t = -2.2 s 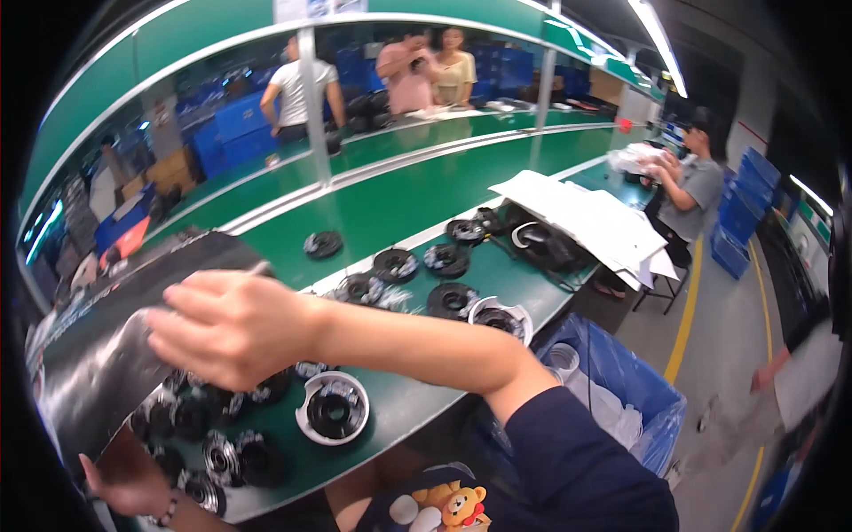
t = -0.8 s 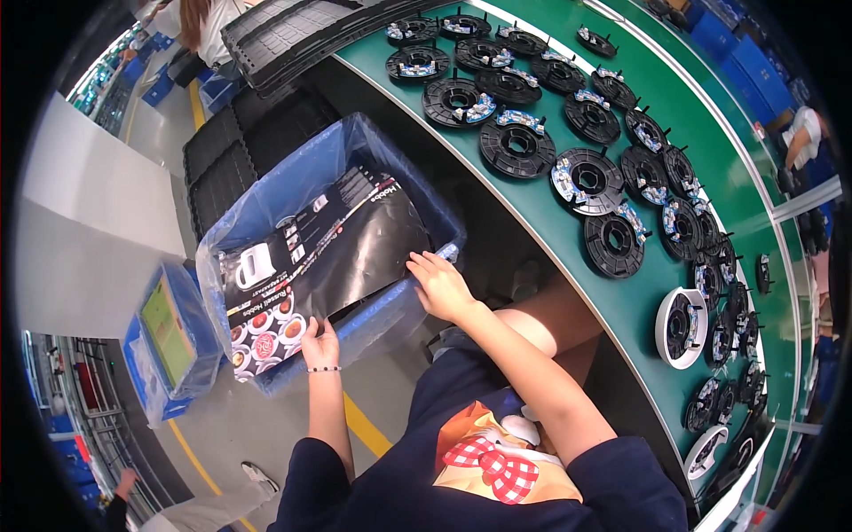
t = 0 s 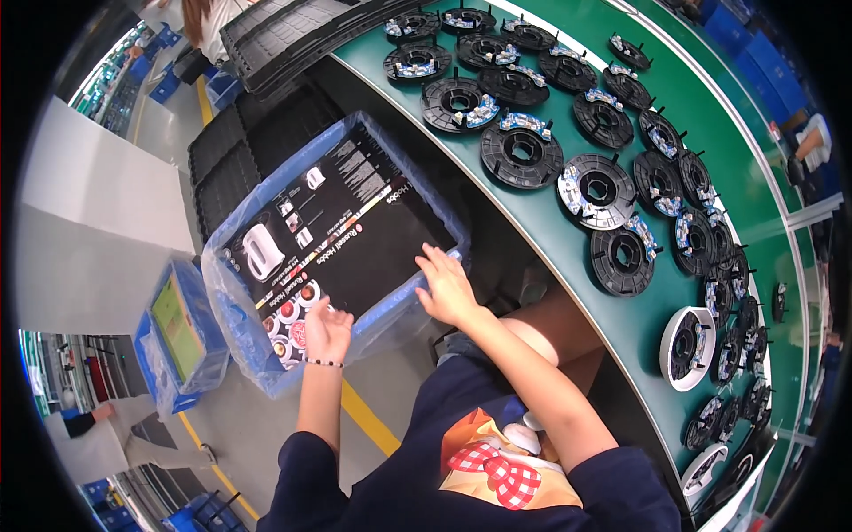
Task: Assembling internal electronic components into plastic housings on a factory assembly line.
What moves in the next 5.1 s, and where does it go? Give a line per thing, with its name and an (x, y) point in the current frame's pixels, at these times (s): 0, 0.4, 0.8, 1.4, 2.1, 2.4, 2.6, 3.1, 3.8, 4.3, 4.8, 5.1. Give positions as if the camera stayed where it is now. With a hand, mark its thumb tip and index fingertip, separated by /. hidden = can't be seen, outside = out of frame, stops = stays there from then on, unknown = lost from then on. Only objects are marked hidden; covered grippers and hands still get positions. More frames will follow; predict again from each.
black printed cardboard sheet: (326, 246) (324, 251) (331, 255) (345, 252) hidden hidden hidden hidden hidden hidden hidden hidden
black disc with circuit board: (780, 301) (780, 301) (780, 301) (780, 301) (780, 301) (780, 301) (800, 348) (796, 349) (770, 436) (788, 354) (771, 371) (768, 370)
left hand: (329, 290)/(330, 286) (409, 231)/(394, 209) (341, 255)/(313, 243) (355, 271)/(320, 261) (362, 214)/(339, 198) (459, 210)/(426, 176) (518, 189)/(489, 155) (549, 176)/(530, 145) (504, 193)/(482, 162) (532, 233)/(500, 193) (552, 242)/(503, 194) (519, 235)/(486, 193)
right hand: (422, 291)/(422, 258) (427, 317)/(426, 285) (532, 368)/(540, 339) (514, 373)/(522, 344) (738, 406)/(754, 392) (776, 363)/(782, 358) (772, 358)/(775, 355) (777, 357)/(778, 355) (738, 458)/(746, 448) (765, 360)/(774, 357) (748, 386)/(759, 379) (750, 392)/(758, 384)

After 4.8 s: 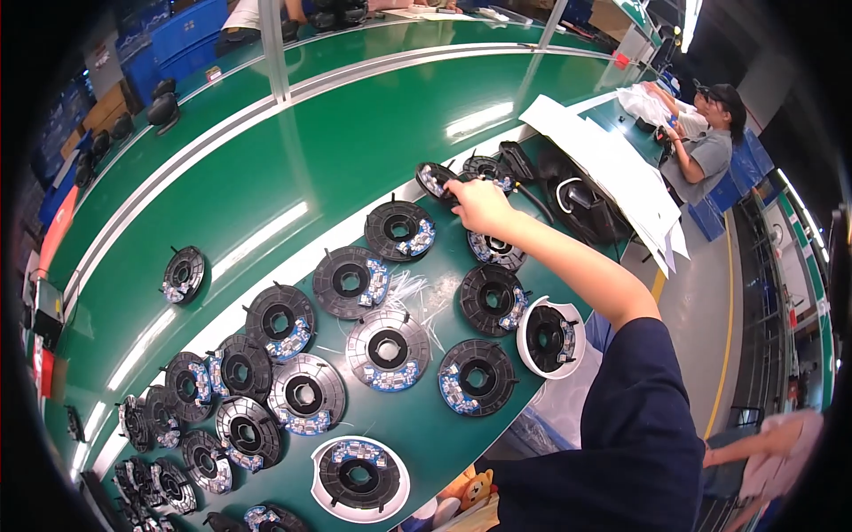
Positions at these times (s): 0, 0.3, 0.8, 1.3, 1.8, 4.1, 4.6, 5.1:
black disc with circuit board: (184, 274) (184, 274) (167, 277) (161, 285) (125, 436) hidden hidden hidden
left hand: outside outside outside outside outside (97, 445)/(90, 444) outside outside
right hand: (457, 211)/(451, 189) (465, 214)/(457, 197) (231, 250)/(201, 241) (235, 224)/(227, 219) (222, 248)/(206, 244) (585, 284)/(581, 273) (620, 366)/(619, 360) (518, 407)/(512, 400)

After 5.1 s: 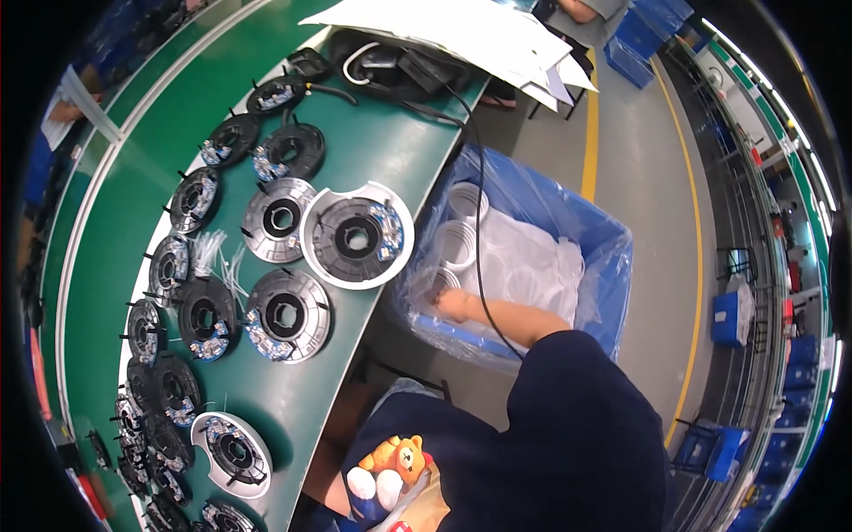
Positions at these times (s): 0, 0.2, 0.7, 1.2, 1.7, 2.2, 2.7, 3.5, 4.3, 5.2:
black disc with circuit board: (100, 450) (100, 450) (100, 450) (100, 450) (100, 450) (100, 450) (100, 450) (100, 450) (100, 450) (111, 322)
stack of white plastic rings: (442, 289) (448, 291) (584, 252) (394, 96) (384, 100) (345, 103) stops
stack of white plastic rings: (455, 245) (455, 245) (455, 245) (455, 245) (461, 244) (465, 243) (466, 238) (464, 131) (407, 117) (407, 117)
right hand: (452, 313)/(444, 308) (445, 314)/(447, 312) (583, 279)/(584, 251) (438, 92)/(417, 93) (431, 90)/(458, 81) (444, 277)/(448, 256) (445, 271)/(456, 250) (485, 142)/(487, 135) (504, 157)/(562, 137) (464, 79)/(463, 68)

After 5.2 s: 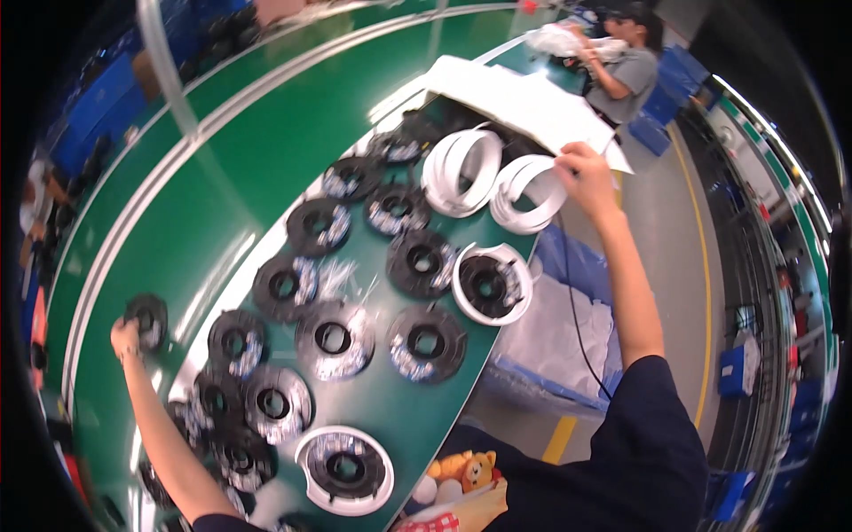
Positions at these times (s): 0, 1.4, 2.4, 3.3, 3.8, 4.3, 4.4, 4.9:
black disc with circuit board: (145, 322) (332, 501) (340, 515) (340, 513) outside outside outside outside
white plastic housing ring: (535, 186) (322, 498) (339, 529) (337, 527) outside outside outside outside
left hand: (134, 318)/(130, 317) outside/(296, 508) outside/(292, 510) outside/(295, 517) outside/(281, 530) outside outside outside
right hand: (558, 170)/(559, 162) (325, 450)/(293, 445) outside/(280, 517) outside/(285, 510) outside/(314, 516) outside outside outside

